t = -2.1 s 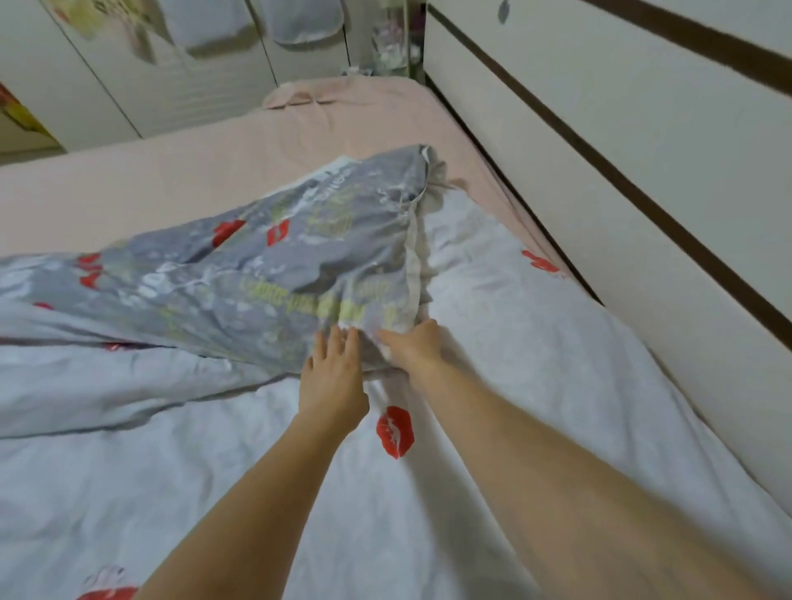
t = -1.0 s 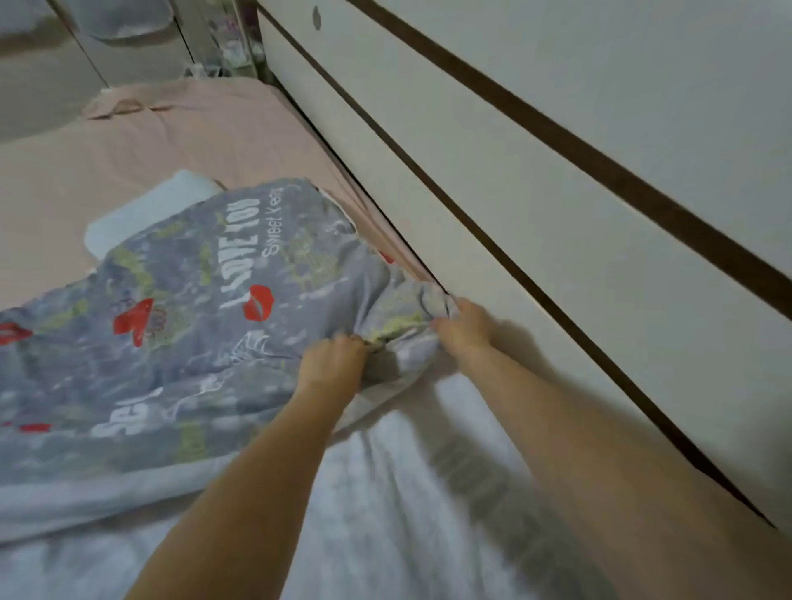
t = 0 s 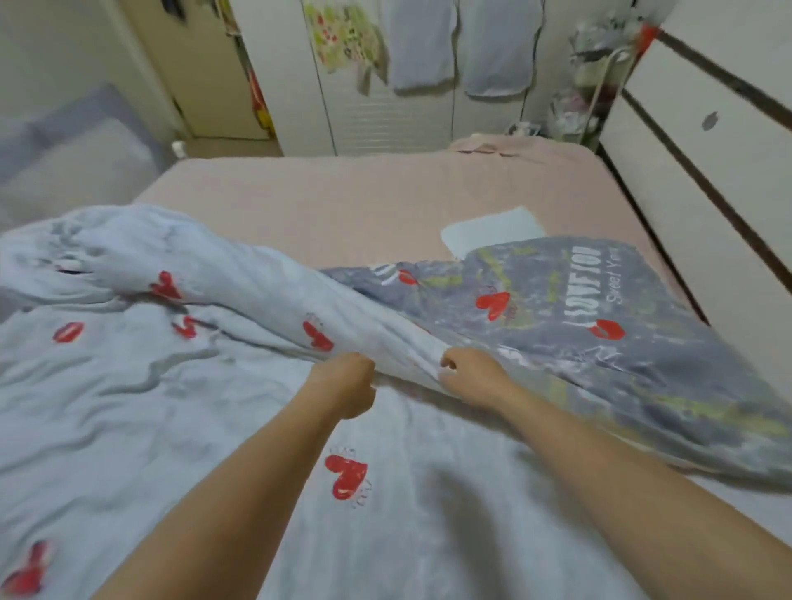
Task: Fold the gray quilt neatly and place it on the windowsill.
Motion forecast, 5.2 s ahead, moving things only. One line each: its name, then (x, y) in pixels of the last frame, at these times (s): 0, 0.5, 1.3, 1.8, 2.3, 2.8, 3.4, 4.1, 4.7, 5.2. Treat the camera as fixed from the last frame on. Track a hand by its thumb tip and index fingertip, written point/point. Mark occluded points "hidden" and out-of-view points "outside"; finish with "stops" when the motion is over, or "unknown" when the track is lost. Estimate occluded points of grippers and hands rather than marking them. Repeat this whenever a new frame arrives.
gray and white quilt with red hearts: (384, 359) (282, 331) (264, 383) (275, 355) (299, 360) (271, 371) (161, 341) (153, 333) (104, 365) (79, 352)
left hand: (368, 381)/(367, 368) (273, 348)/(271, 342) (230, 367)/(234, 363) (273, 346)/(266, 344) (267, 379)/(275, 380) (219, 399)/(218, 402) (64, 368)/(67, 355) (120, 284)/(106, 291) (49, 409)/(57, 417) outside
right hand: (442, 369)/(441, 362) (325, 315)/(351, 290) (293, 406)/(268, 393) (314, 371)/(305, 346) (318, 407)/(303, 381) (285, 400)/(285, 402) (136, 336)/(151, 328) (126, 343)/(124, 330) (13, 365)/(39, 342) (18, 314)/(78, 281)

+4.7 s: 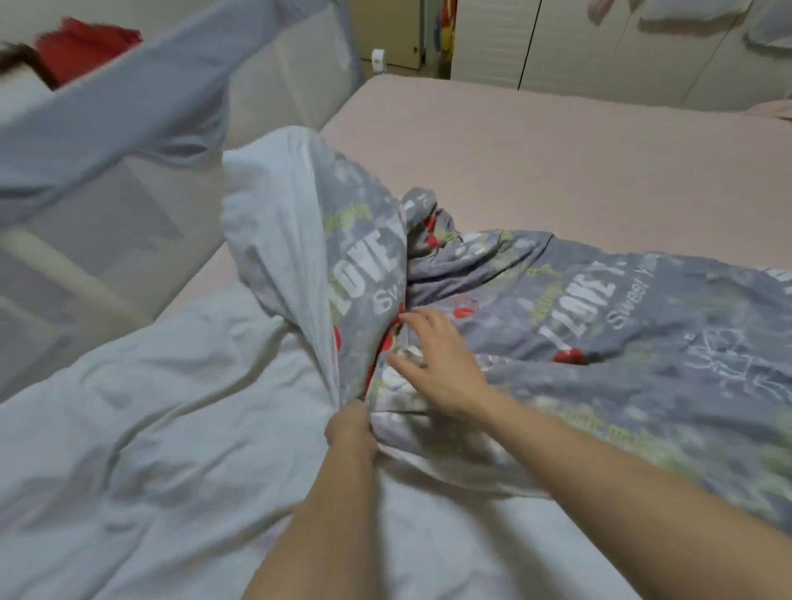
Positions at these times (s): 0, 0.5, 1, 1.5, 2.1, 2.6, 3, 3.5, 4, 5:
gray and white quilt with red hearts: (532, 384) (435, 340) (341, 354) (117, 377) (117, 377) (117, 377) (117, 377) (117, 377) (369, 339) (381, 269)
left hand: (369, 407)/(362, 414) (266, 284)/(249, 288) (199, 277)/(143, 275) outside/(17, 414) outside outside outside outside (153, 195)/(183, 198) (246, 169)/(239, 187)
right hand: (387, 354)/(400, 318) (334, 261)/(397, 225) (242, 426)/(213, 412) (162, 393)/(163, 386) outside outside outside outside/(34, 282) (200, 285)/(231, 282) (148, 195)/(166, 216)

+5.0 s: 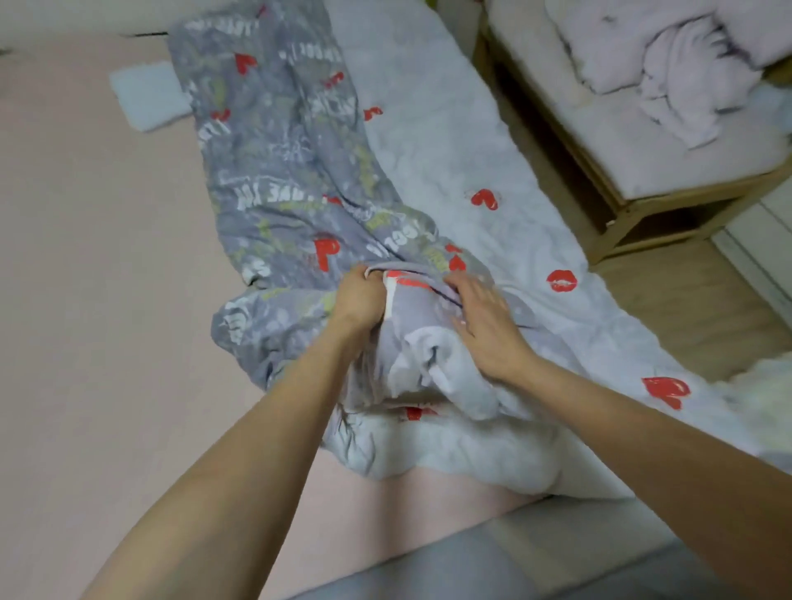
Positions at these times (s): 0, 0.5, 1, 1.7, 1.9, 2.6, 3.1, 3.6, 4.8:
gray and white quilt with red hearts: (371, 216) (376, 165) (366, 132) (385, 220) (390, 237) (382, 273) (365, 305) (378, 322) (343, 297)
left hand: (375, 277)/(387, 286) (350, 255)/(331, 232) (237, 132)/(260, 132) (241, 413)/(238, 377) (202, 400)/(199, 395) (306, 468)/(309, 452) (359, 572)/(321, 492) (325, 509)/(316, 494) outside
right hand: (446, 309)/(448, 287) (476, 187)/(465, 163) (453, 80)/outside (308, 327)/(311, 254) (425, 445)/(425, 352) (450, 400)/(440, 383) (446, 491)/(422, 443) (449, 458)/(430, 445) outside

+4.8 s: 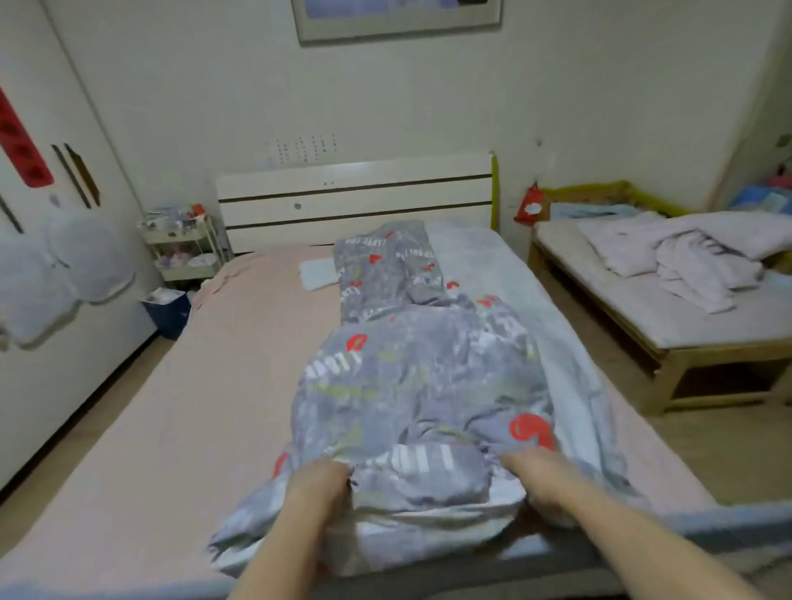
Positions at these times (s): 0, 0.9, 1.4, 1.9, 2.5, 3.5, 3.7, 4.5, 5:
gray and white quilt with red hearts: (427, 334) (419, 361) (443, 357) (485, 355) (490, 368) (636, 317) (636, 328) (512, 317) (449, 351)
left hand: (342, 486)/(339, 474) (339, 491)/(342, 486) (446, 518)/(429, 429) (498, 456)/(500, 443) (543, 494)/(538, 486) outside outside (526, 326)/(533, 334) (400, 462)/(397, 466)
right hand: (511, 484)/(507, 485) (504, 480)/(499, 475) (480, 475)/(474, 469) (593, 449)/(595, 446) (600, 478)/(600, 482) outside outside (539, 338)/(535, 343) (437, 492)/(425, 463)

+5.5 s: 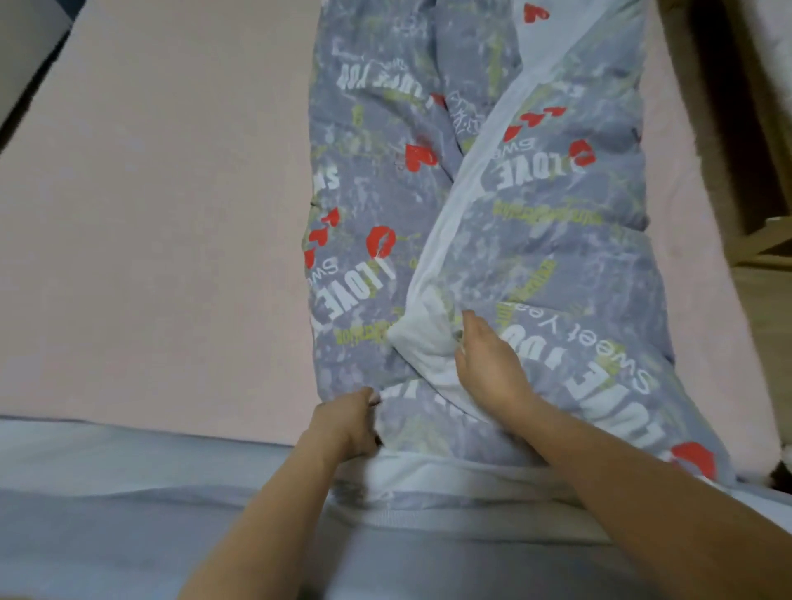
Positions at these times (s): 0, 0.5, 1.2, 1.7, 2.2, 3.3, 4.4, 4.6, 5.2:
gray and white quilt with red hearts: (483, 186) (449, 202) (454, 182) (461, 190) (442, 132) (416, 204) (486, 214) (521, 206) (422, 122)
left hand: (376, 442)/(370, 402) (289, 454)/(322, 436) (372, 362)/(359, 370) (396, 315)/(366, 315) (350, 271)/(338, 279) (306, 381)/(282, 387) (576, 409)/(551, 378) (579, 442)/(568, 440) (773, 281)/(735, 272)
right hand: (461, 344)/(460, 307) (338, 329)/(315, 309) (401, 370)/(387, 381) (375, 266)/(396, 254) (358, 231)/(373, 206) (311, 376)/(312, 363) (612, 412)/(571, 367) (653, 447)/(633, 445) outside

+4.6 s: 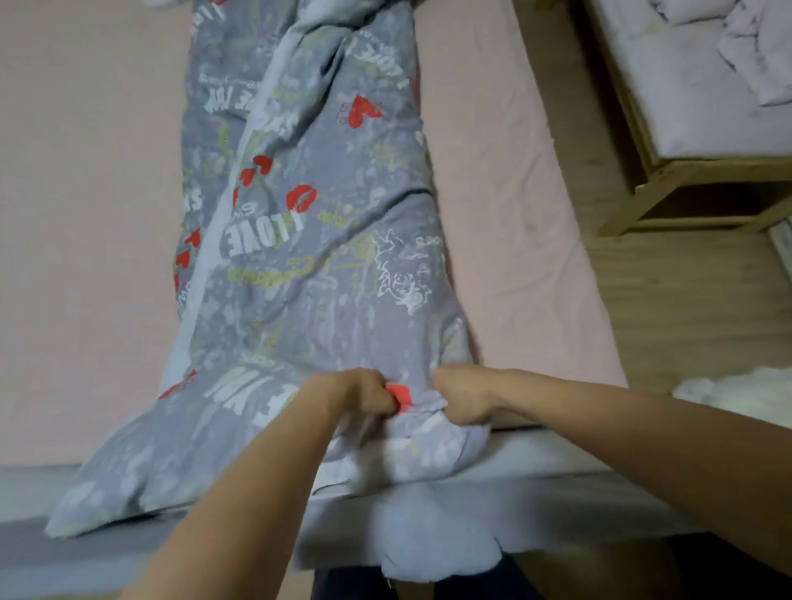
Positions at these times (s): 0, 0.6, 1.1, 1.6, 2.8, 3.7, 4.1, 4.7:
gray and white quilt with red hearts: (309, 204) (297, 133) (297, 133) (297, 133) (315, 89) (290, 109) (281, 140) (291, 88)
left hand: (389, 404)/(390, 405) (491, 242)/(479, 239) outside (625, 45)/(605, 55) outside outside (285, 34)/(256, 48) outside
right hand: (449, 398)/(442, 400) (637, 260)/(595, 261) outside (723, 22)/(695, 40) outside outside (278, 12)/outside outside

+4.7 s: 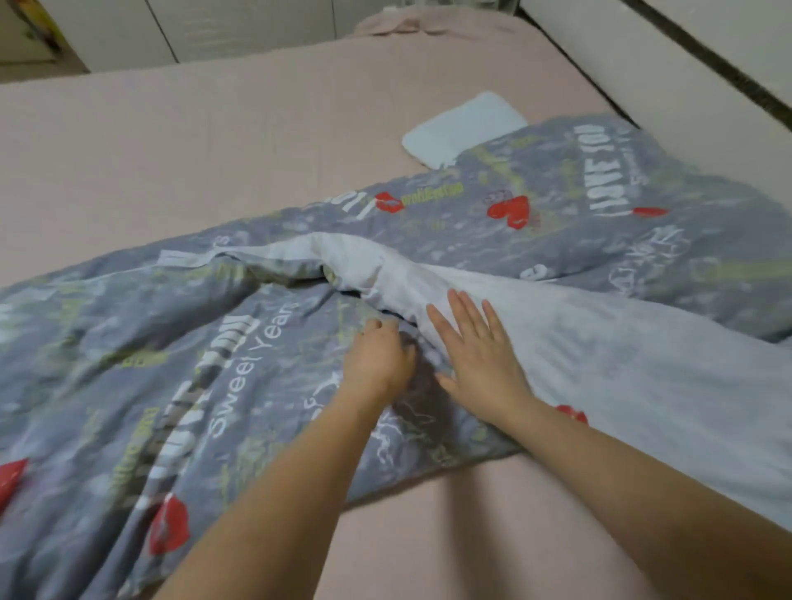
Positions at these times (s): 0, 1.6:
gray and white quilt with red hearts: (371, 322) (538, 266)
left hand: (408, 339)/(396, 333) outside
right hand: (433, 369)/(432, 299) outside

